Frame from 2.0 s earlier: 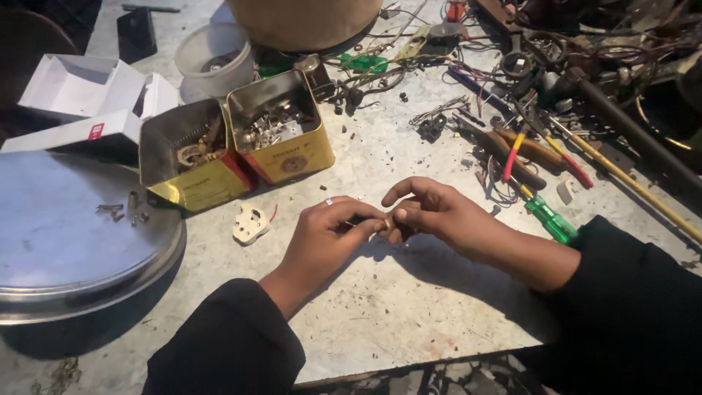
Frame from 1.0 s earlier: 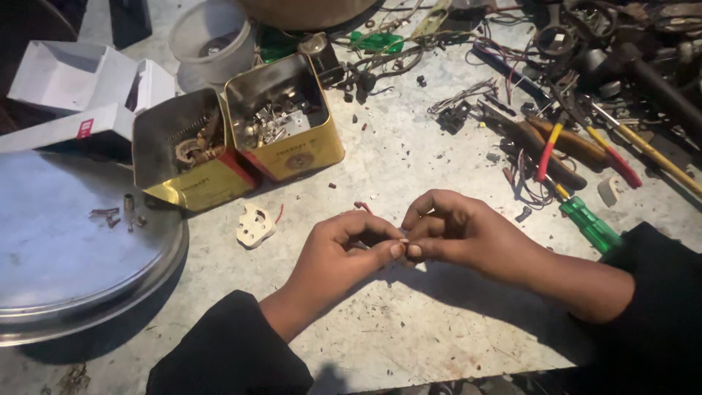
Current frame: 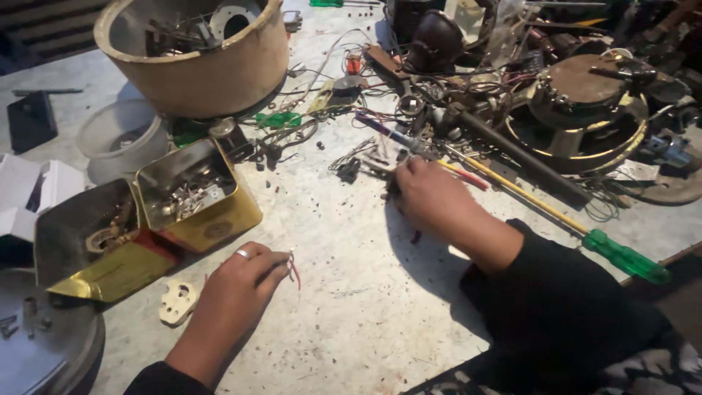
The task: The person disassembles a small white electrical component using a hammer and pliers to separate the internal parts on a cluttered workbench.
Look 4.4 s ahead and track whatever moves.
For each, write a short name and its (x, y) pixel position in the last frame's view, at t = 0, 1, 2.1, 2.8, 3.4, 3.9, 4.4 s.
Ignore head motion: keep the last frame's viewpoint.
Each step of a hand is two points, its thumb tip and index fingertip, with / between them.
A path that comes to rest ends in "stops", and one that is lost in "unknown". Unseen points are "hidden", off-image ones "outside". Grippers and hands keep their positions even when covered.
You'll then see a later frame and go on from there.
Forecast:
long screwdriver with yellow shaft and green handle: (559, 217) (559, 217) (559, 217) (505, 167) (509, 99) (316, 30) hidden
red and yellow handled pliers: (452, 172) (394, 179) stops
brown handled long-nose pliers: (384, 167) (378, 194) stops
left hand: (287, 272)/(285, 257) (296, 271)/(289, 242) (158, 59)/(158, 61) (342, 338)/(366, 308) (359, 355)/(367, 344) (364, 344)/(380, 338) unknown
right hand: (401, 200)/(404, 176) (365, 280)/(340, 253) (368, 254)/(362, 243) (546, 186)/(543, 170) (551, 135)/(553, 115) (349, 32)/(347, 31) (385, 26)/(383, 25)

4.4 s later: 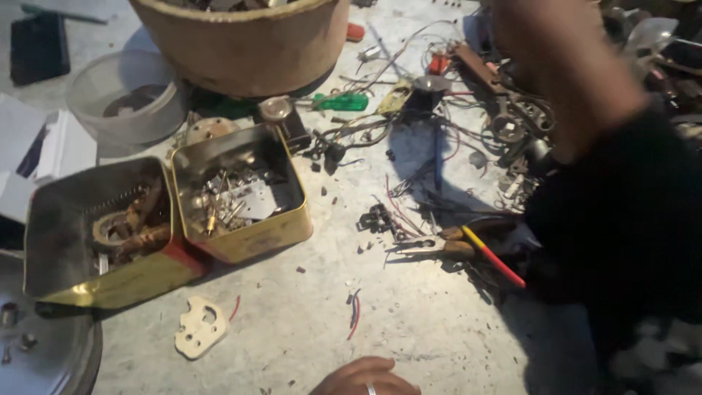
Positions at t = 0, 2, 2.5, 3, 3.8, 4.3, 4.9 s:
long screwdriver with yellow shaft and green handle: hidden (473, 57) (517, 139) stops
small white electrical switch: (370, 53) (370, 53) (370, 53) (370, 53) (370, 53) (373, 171) (380, 385)
right hand: (492, 36)/(488, 34) (533, 54)/(504, 39) (500, 94)/(492, 94) (394, 80)/(382, 62) (408, 147)/(394, 125) (407, 177)/(410, 150) (416, 378)/(398, 351)

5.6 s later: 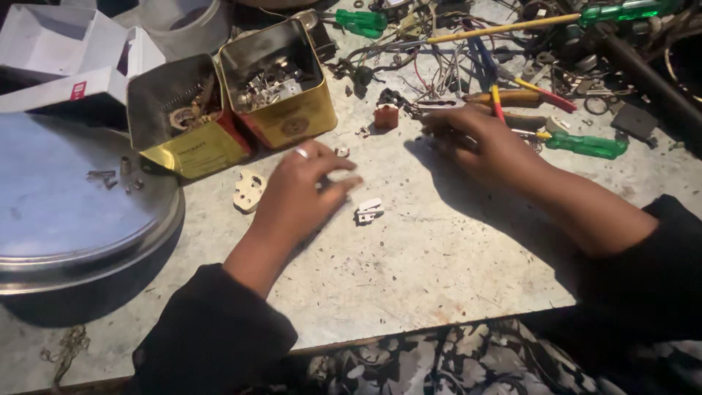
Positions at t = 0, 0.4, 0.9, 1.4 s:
small white electrical switch: (369, 212) (399, 214) (401, 209) (390, 204)
left hand: (356, 187)/(352, 173) (392, 212)/(391, 210) (388, 209)/(398, 192) (375, 204)/(396, 186)
right hand: (441, 149)/(422, 119) (417, 231)/(406, 204) (420, 214)/(403, 187) (499, 151)/(492, 111)

